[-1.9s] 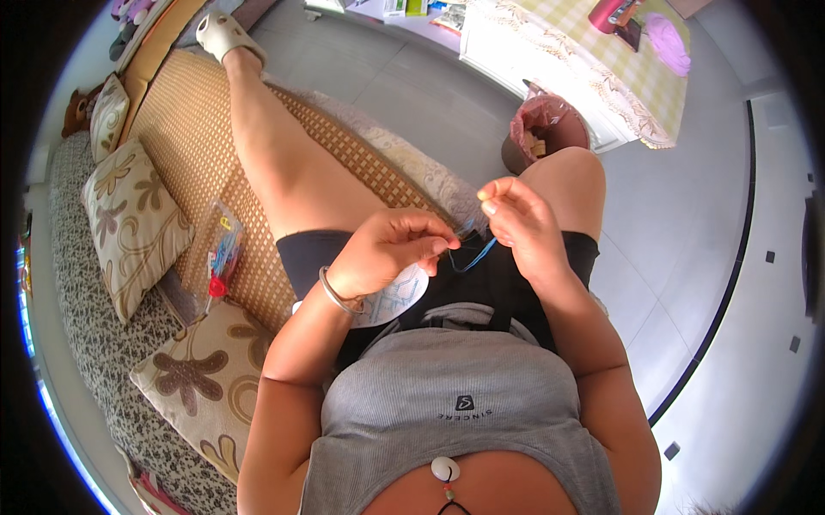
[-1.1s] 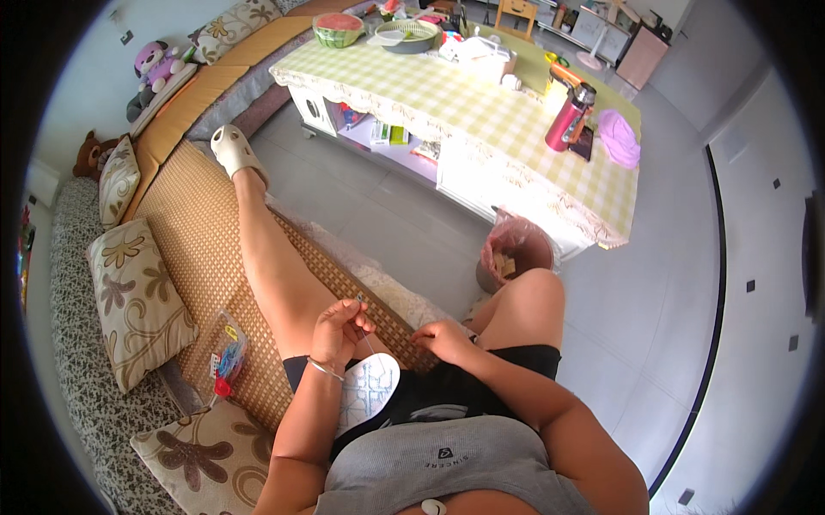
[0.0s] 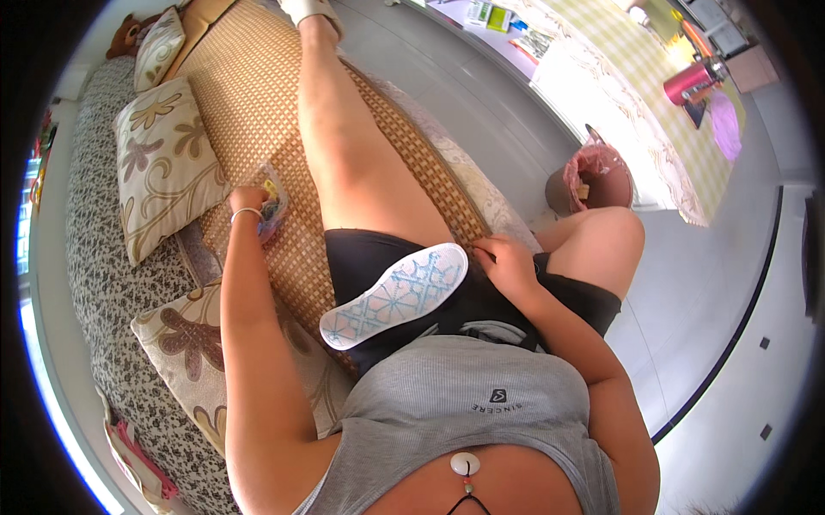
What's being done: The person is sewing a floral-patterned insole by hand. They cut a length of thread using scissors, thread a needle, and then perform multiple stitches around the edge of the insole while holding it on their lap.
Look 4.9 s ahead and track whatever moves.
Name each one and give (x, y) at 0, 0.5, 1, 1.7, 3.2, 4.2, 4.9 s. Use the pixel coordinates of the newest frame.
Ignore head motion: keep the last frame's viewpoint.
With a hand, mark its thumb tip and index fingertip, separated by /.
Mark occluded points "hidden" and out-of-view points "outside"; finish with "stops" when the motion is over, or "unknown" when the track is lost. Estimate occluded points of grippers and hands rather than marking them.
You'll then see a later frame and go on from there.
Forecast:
yellow thread snips: (269, 191) (270, 184) (221, 163) (514, 257) (490, 214) (494, 226) (495, 223)
left hand: (259, 198)/(256, 205) (277, 180)/(269, 189) (235, 168)/(232, 171) (462, 240)/(459, 223) (477, 176)/(482, 174) (482, 198)/(493, 179) (484, 199)/(488, 168)
right hand: (480, 253)/(479, 246) (493, 243)/(490, 238) (505, 236)/(501, 229) (533, 228)/(506, 229) (505, 210)/(484, 217) stops

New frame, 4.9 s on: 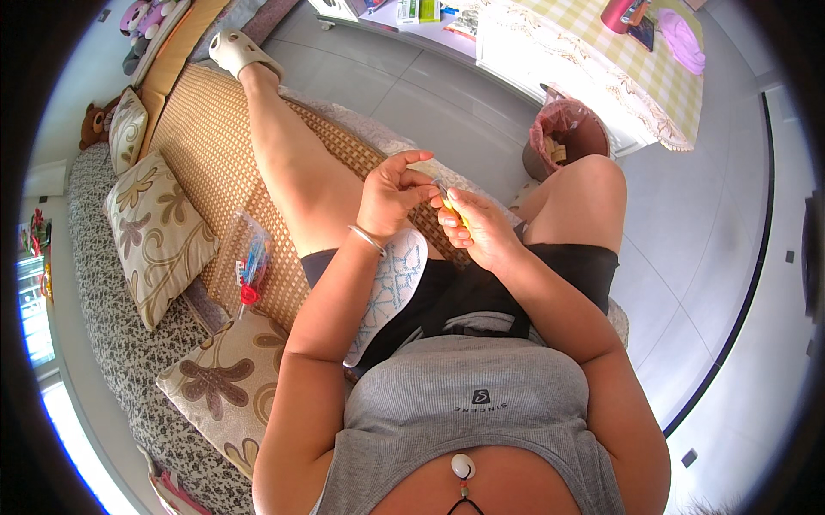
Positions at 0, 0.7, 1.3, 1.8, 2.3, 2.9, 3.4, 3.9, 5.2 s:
yellow thread snips: (452, 209) (465, 204) (458, 201) (460, 204) (462, 204) (459, 202) (551, 140) (502, 177) (289, 294)
left hand: (433, 189)/(428, 157) (430, 185)/(427, 154) (434, 193)/(430, 158) (434, 192)/(430, 157) (435, 195)/(432, 159) (432, 196)/(432, 164) (422, 192)/(423, 168) (391, 171)/(387, 156) (285, 259)/(277, 260)
right hand: (453, 191)/(436, 205) (467, 191)/(452, 200) (449, 207)/(459, 196) (450, 206)/(459, 197) (451, 204)/(457, 199) (454, 204)/(459, 200) (547, 146)/(543, 154) (494, 178)/(493, 167) (458, 240)/(459, 237)

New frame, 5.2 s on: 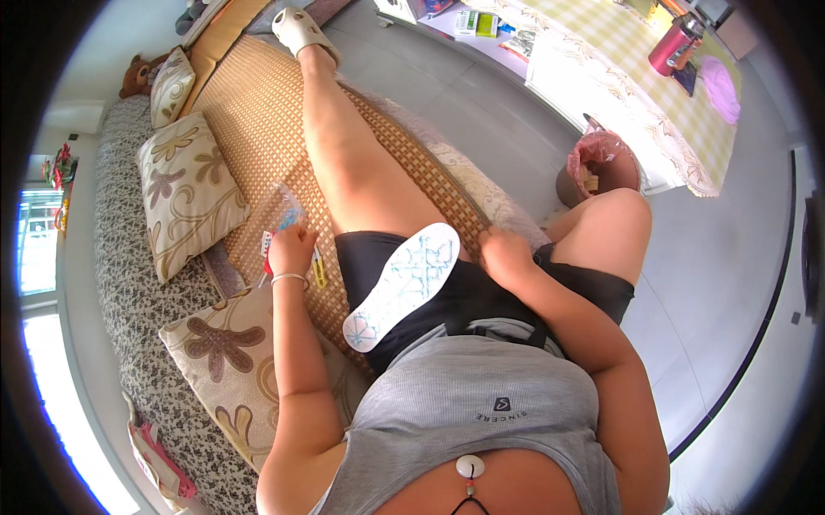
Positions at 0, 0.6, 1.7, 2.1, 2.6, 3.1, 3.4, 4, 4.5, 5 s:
blue embroidery thread: hidden (510, 230) (555, 272) (538, 199) (537, 237) (400, 207) (484, 224) (491, 265) (374, 235) (361, 244)
left hand: (317, 236)/(308, 236) (503, 217)/(512, 212) (338, 181)/(331, 184) (503, 223)/(507, 198) (427, 199)/(425, 190) (192, 230)/(193, 225) (250, 228)/(237, 215) (454, 211)/(463, 211) (246, 230)/(248, 229) (253, 236)/(254, 238)
right hand: (489, 247)/(490, 245) (541, 196)/(537, 191) (659, 197)/(649, 173) (548, 203)/(539, 193) (584, 191)/(580, 183) (576, 191)/(573, 184) (539, 191)/(534, 189) (526, 216)/(522, 220) (496, 227)/(492, 232) (481, 237)/(475, 244)

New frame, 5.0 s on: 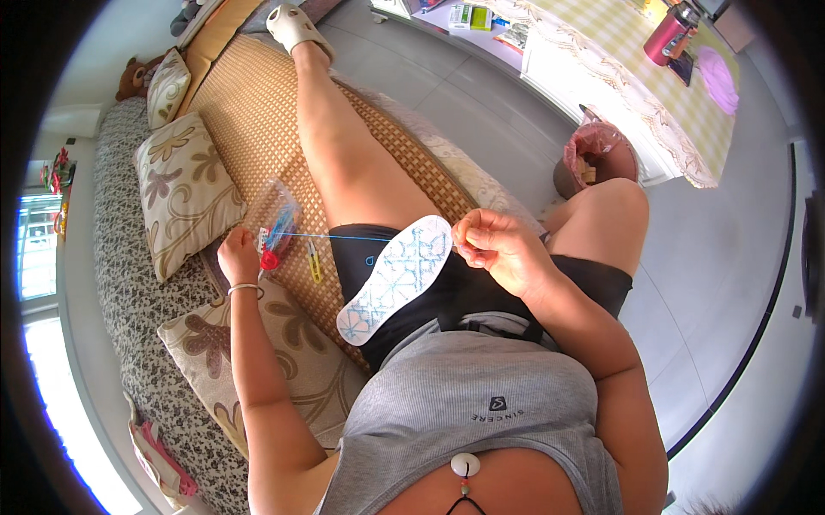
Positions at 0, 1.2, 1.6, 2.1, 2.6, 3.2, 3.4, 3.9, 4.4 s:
blue embroidery thread: (355, 238) (459, 248) (461, 239) (465, 225) (454, 236) (449, 237) hidden hidden hidden
sewing needle: hidden hidden hidden hidden hidden hidden hidden (404, 222) (419, 232)
left hand: (249, 234)/(249, 236) (433, 246)/(435, 242) (395, 235)/(396, 232) (270, 183)/(263, 168) (363, 189)/(374, 157) (426, 242)/(434, 231) (401, 225)/(404, 216) (402, 234)/(400, 227) (413, 240)/(412, 233)
right hand: (472, 228)/(466, 235) (474, 234)/(467, 240) (489, 227)/(481, 231) (481, 216)/(472, 218) (464, 231)/(460, 235) (453, 227)/(453, 238) (444, 234)/(457, 231) (443, 235)/(452, 232) (449, 227)/(448, 227)

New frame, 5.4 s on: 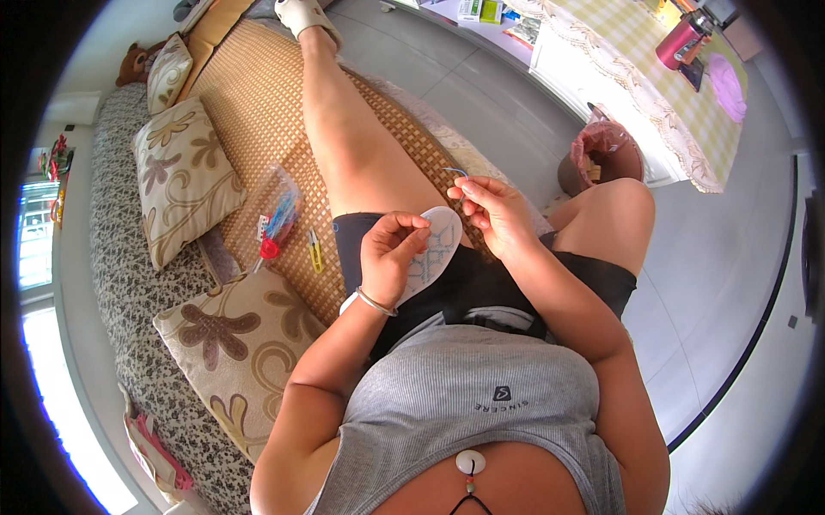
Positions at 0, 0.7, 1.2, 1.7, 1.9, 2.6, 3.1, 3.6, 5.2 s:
blue embroidery thread: (459, 174) (451, 207) (450, 225) (448, 229) (448, 229) (457, 229) (456, 225) (456, 231) (452, 243)
left hand: (425, 232)/(424, 225) (438, 231)/(439, 224) (446, 236)/(446, 230) (446, 239)/(445, 233) (444, 241)/(444, 233) (444, 242)/(447, 236) (442, 242)/(446, 237) (444, 246)/(448, 240) (444, 249)/(446, 246)
right hand: (467, 184)/(459, 183) (461, 208)/(454, 205) (457, 223)/(448, 220) (456, 223)/(449, 224) (457, 226)/(452, 223) (467, 219)/(462, 217) (466, 224)/(464, 223) (463, 232)/(463, 231) (460, 239)/(459, 237)

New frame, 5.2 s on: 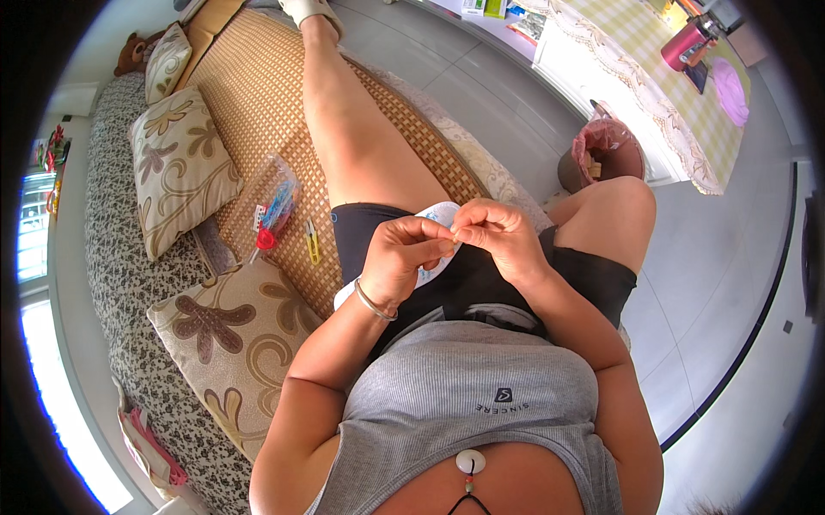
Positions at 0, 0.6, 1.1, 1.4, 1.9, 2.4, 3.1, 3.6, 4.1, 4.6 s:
blue embroidery thread: (454, 236) (457, 230) (458, 230) (459, 232) (462, 233) (462, 232) (461, 233) (470, 213) (461, 216) (478, 199)
white insole with blue pattern: (420, 268) (420, 268) (420, 268) (420, 268) (420, 268) (420, 268) (420, 268) (420, 268) (420, 268) (425, 234)
left hand: (445, 242)/(447, 239) (448, 242)/(448, 235) (449, 242)/(449, 237) (451, 242)/(451, 235) (453, 243)/(454, 239) (452, 240)/(456, 236) (453, 242)/(455, 238) (443, 234)/(445, 232) (453, 245)/(442, 225) (431, 236)/(440, 219)
right hand: (462, 232)/(461, 229) (464, 227)/(461, 227) (465, 226)/(463, 229) (466, 227)/(467, 230) (467, 230)/(472, 231) (465, 225)/(465, 230) (462, 227)/(463, 228) (497, 211)/(496, 204) (475, 217)/(473, 210) (499, 185)/(494, 182)

